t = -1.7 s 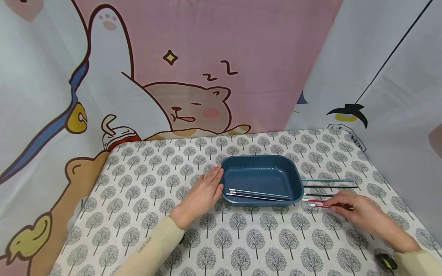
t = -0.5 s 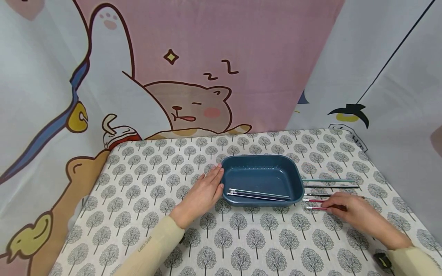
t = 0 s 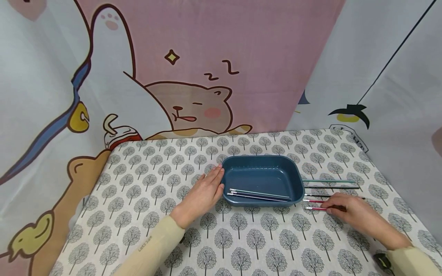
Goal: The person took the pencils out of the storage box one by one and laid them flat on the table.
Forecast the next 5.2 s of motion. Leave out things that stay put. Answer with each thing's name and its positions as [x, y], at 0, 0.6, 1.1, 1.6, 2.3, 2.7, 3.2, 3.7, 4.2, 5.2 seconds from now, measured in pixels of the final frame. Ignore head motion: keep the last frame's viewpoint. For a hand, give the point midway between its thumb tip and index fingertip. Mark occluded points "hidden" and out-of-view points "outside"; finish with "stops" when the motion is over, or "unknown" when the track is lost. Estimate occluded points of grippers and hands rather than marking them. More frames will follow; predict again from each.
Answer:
right hand: [331, 211] [331, 212] [330, 211] [329, 212] [332, 200] [309, 186] [273, 174] [253, 173] [246, 177] [245, 188]

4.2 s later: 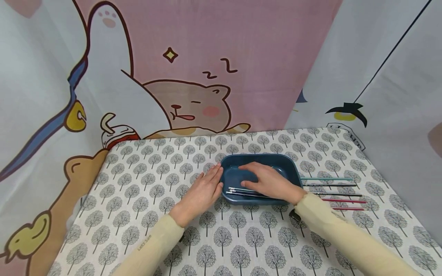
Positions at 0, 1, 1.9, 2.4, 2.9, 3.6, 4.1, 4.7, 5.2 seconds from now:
teal pencil: [258, 192] [258, 192] [259, 193] [260, 188] [265, 180] [278, 179] [294, 181] [315, 188] [331, 192]
right hand: [245, 176] [244, 186] [247, 192] [249, 188] [254, 180] [267, 179] [283, 181] [303, 189] [322, 192]

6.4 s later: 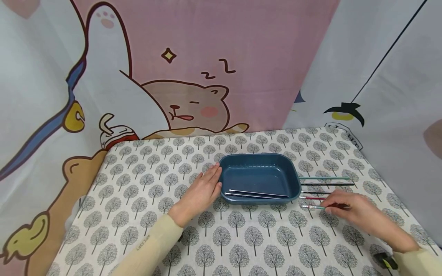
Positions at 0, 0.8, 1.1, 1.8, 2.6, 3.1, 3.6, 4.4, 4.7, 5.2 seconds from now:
right hand: [330, 210] [325, 215] [325, 215] [324, 217] [326, 211] [312, 195] [280, 175] [246, 170] [243, 177] [243, 189]

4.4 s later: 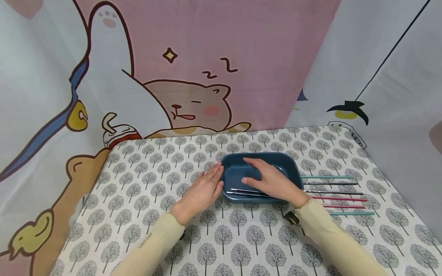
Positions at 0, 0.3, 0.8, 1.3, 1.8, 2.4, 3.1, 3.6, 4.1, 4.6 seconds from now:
dark blue pencil: [261, 192] [261, 192] [261, 192] [260, 192] [261, 193] [261, 189] [270, 177] [277, 179] [295, 183] [322, 193]
right hand: [248, 169] [244, 176] [245, 188] [248, 193] [248, 194] [248, 188] [256, 177] [265, 179] [284, 184] [310, 194]

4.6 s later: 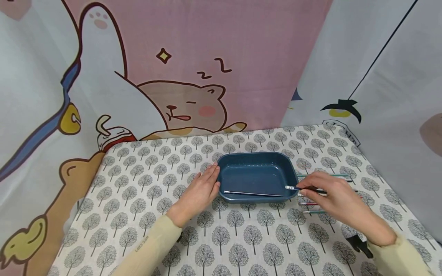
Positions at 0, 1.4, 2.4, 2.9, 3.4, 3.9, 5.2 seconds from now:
dark blue pencil: [317, 191] [340, 212] [341, 218] stops
right hand: [305, 192] [328, 216] [324, 223] [323, 223] [324, 222] [316, 207] [246, 179]

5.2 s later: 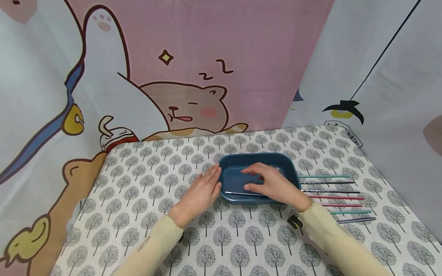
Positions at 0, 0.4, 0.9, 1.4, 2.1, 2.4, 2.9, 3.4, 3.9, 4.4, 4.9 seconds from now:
dark blue pencil: [256, 194] [256, 194] [256, 194] [256, 194] [257, 193] [258, 186] [260, 179] [265, 177] [279, 178] [297, 184] [315, 195]
right hand: [248, 180] [242, 183] [240, 189] [243, 195] [246, 192] [246, 185] [248, 177] [254, 176] [269, 178] [287, 184] [305, 195]

